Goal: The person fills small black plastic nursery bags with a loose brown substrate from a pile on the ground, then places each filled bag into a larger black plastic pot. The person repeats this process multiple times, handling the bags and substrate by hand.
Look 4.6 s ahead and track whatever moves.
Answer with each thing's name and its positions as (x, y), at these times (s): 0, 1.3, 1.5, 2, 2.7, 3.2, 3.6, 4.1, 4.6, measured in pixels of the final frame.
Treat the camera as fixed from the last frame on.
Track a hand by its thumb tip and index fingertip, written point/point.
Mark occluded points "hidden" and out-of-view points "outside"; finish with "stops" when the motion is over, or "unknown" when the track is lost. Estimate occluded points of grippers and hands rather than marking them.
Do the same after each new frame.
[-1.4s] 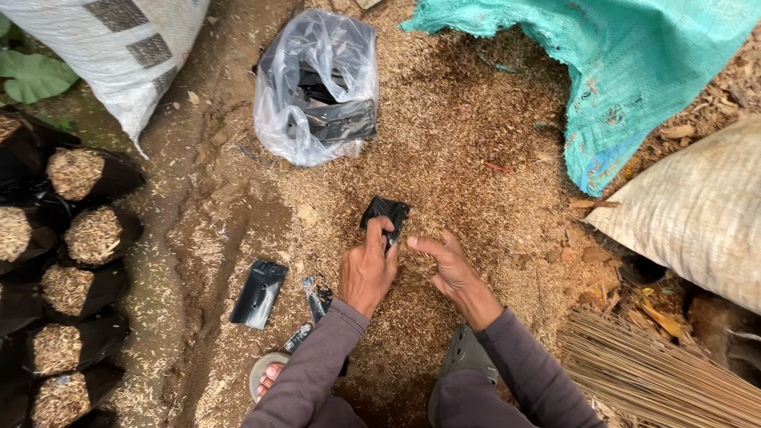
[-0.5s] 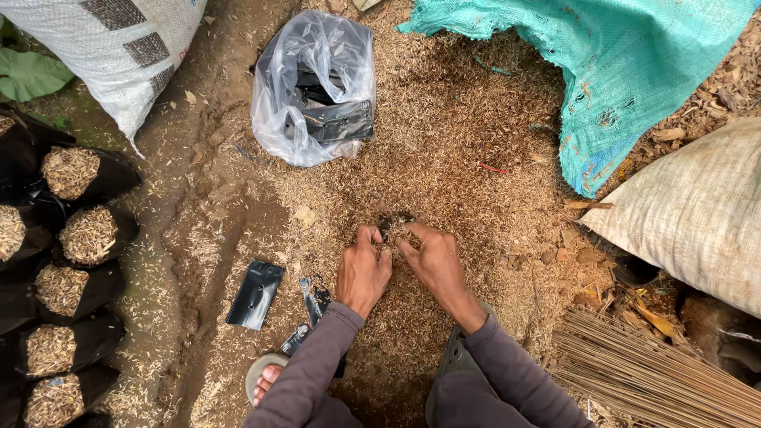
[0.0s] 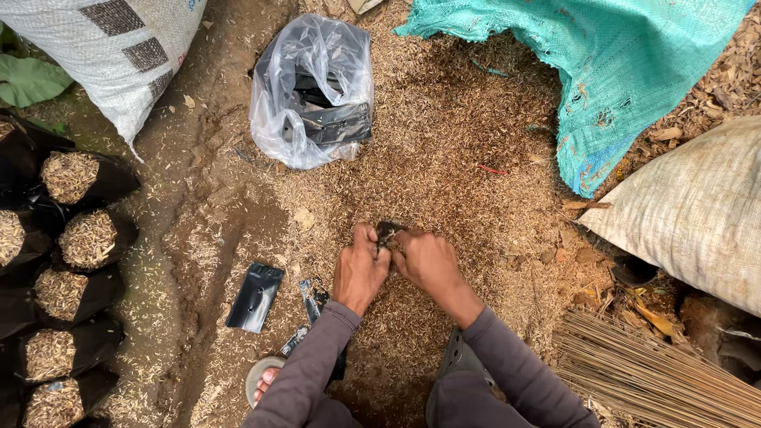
small black plastic nursery bag: (388, 234) (385, 232) (388, 232) (386, 224) (388, 219) (382, 223) (375, 221) stops
left hand: (376, 250)/(374, 239) (367, 242)/(378, 228) (376, 254)/(377, 233) (373, 250)/(371, 234) (376, 238)/(368, 236) (372, 255)/(373, 241) (360, 249)/(372, 238) (358, 248)/(365, 240) (351, 249)/(363, 238)
right hand: (399, 246)/(402, 241) (416, 239)/(401, 234) (409, 238)/(403, 232) (411, 240)/(393, 235) (417, 218)/(409, 207) (402, 288)/(399, 252) (399, 240)/(394, 213) (385, 231)/(372, 219) (390, 237)/(390, 219)

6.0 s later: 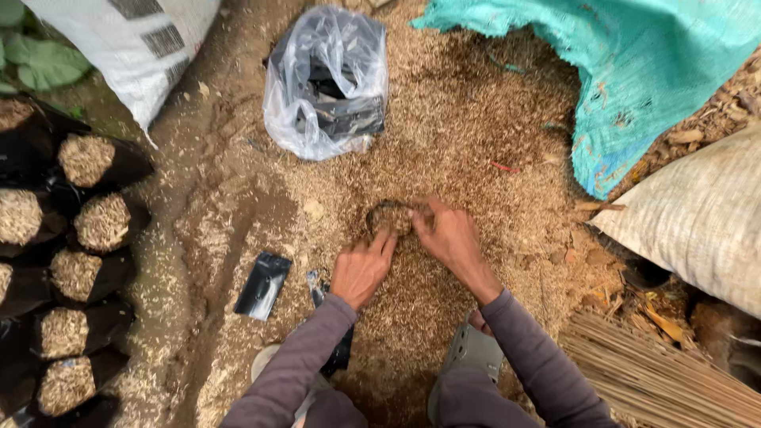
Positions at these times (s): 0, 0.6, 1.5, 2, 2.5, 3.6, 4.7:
small black plastic nursery bag: (390, 219) (383, 230) outside outside outside hidden hidden
small black plastic nursery bag: (340, 351) (340, 351) (340, 351) (340, 351) (340, 351) (386, 249) (420, 228)
left hand: (374, 247)/(385, 225) (362, 253)/(343, 237) outside outside outside/(230, 426) (383, 242)/(361, 209) (426, 269)/(403, 249)
right hand: (419, 218)/(422, 203) (406, 227)/(403, 216) (377, 275)/(367, 262) (368, 278)/(361, 262) (375, 291)/(368, 277) (408, 254)/(403, 250) (431, 230)/(429, 228)

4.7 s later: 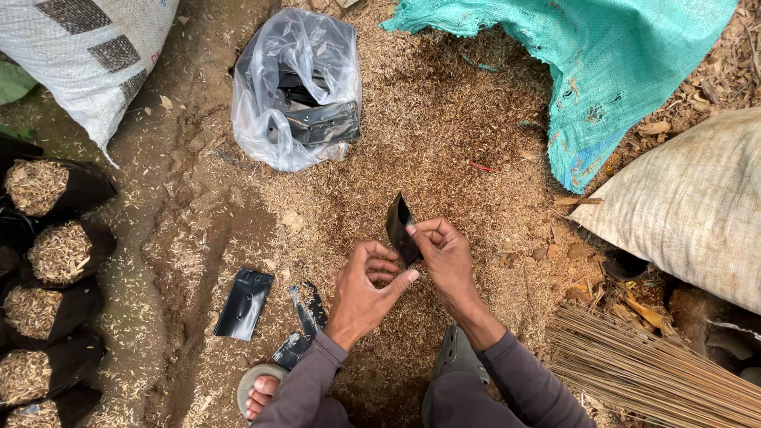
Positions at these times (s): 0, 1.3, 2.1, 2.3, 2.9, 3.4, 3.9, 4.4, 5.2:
small black plastic nursery bag: (402, 229) (389, 237) (384, 247) (384, 249) (391, 255) (377, 260) (367, 222) (371, 223) (386, 224)
left hand: (413, 274)/(388, 254) (383, 257)/(382, 266) (376, 263)/(373, 238) (366, 266)/(361, 234) (371, 271)/(367, 256) (353, 265)/(351, 245) (351, 232)/(347, 216) (357, 221)/(347, 208) (380, 243)/(372, 225)
right hand: (414, 232)/(412, 231) (391, 260)/(394, 232) (409, 253)/(405, 245) (406, 255)/(403, 238) (402, 264)/(397, 234) (413, 131)/(424, 111) (391, 223)/(389, 185) (415, 259)/(405, 230) (401, 257)/(402, 221)

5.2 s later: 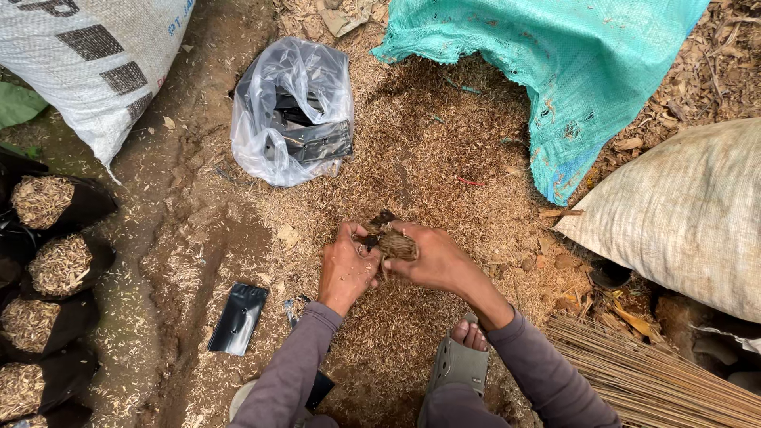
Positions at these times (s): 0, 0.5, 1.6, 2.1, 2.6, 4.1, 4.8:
small black plastic nursery bag: (378, 235) (368, 243) (352, 234) (354, 239) (350, 243) (357, 254) (353, 248)
left hand: (372, 253)/(364, 235) (354, 245)/(343, 232) (336, 247)/(326, 232) (334, 246)/(325, 228) (334, 249)/(324, 229) (344, 262)/(348, 227) (357, 258)/(344, 227)
right hand: (392, 266)/(393, 232) (396, 313)/(405, 248) (362, 248)/(349, 237) (381, 295)/(381, 255) (360, 258)/(345, 227) (373, 257)/(366, 238) (370, 260)/(359, 230)

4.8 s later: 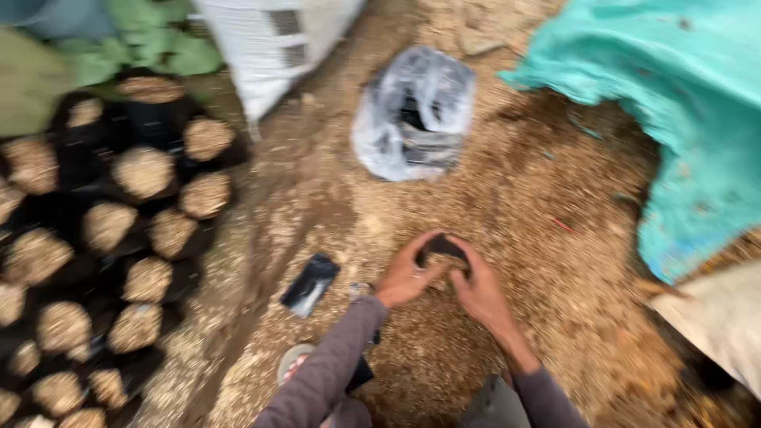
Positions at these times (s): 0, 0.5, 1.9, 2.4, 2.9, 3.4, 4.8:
small black plastic nursery bag: (441, 254) (437, 256) outside outside (15, 365) (15, 365) hidden
small black plastic nursery bag: (361, 297) (361, 297) (361, 297) (361, 297) (361, 297) (362, 291) (450, 272)
left hand: (443, 266)/(440, 233) (436, 266)/(420, 233) (49, 423)/outside (54, 364)/outside (335, 350)/(336, 324) (369, 322)/(366, 315) (444, 291)/(427, 254)
right hand: (454, 272)/(453, 239) (444, 271)/(439, 235) (430, 298)/(421, 274) (437, 299)/(427, 273) (429, 299)/(423, 285) (434, 306)/(427, 295) (468, 283)/(460, 284)

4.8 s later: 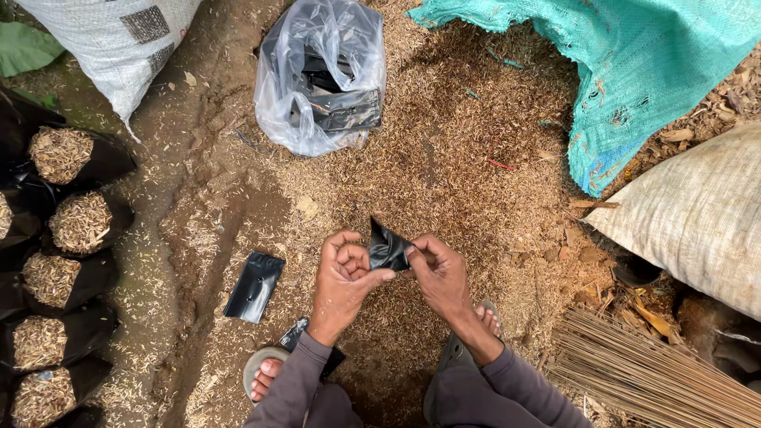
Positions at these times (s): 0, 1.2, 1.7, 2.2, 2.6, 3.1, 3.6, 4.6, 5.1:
small black plastic nursery bag: (388, 247) (394, 258) (390, 257) (337, 234) (350, 216) (373, 216) (391, 213) (391, 229) (376, 231)
left hand: (386, 268)/(361, 236) (374, 268)/(365, 240) (361, 264)/(362, 258) (320, 236)/(311, 226) (337, 219)/(328, 203) (371, 235)/(376, 217) (377, 245)/(380, 225) (368, 259)/(369, 221) (369, 239)/(362, 216)
right hand: (409, 252)/(402, 255) (413, 254)/(411, 249) (421, 258)/(411, 236) (356, 239)/(356, 177) (377, 288)/(366, 258) (405, 247)/(433, 227) (407, 242)/(416, 212) (407, 237)/(401, 232) (386, 236)/(377, 227)

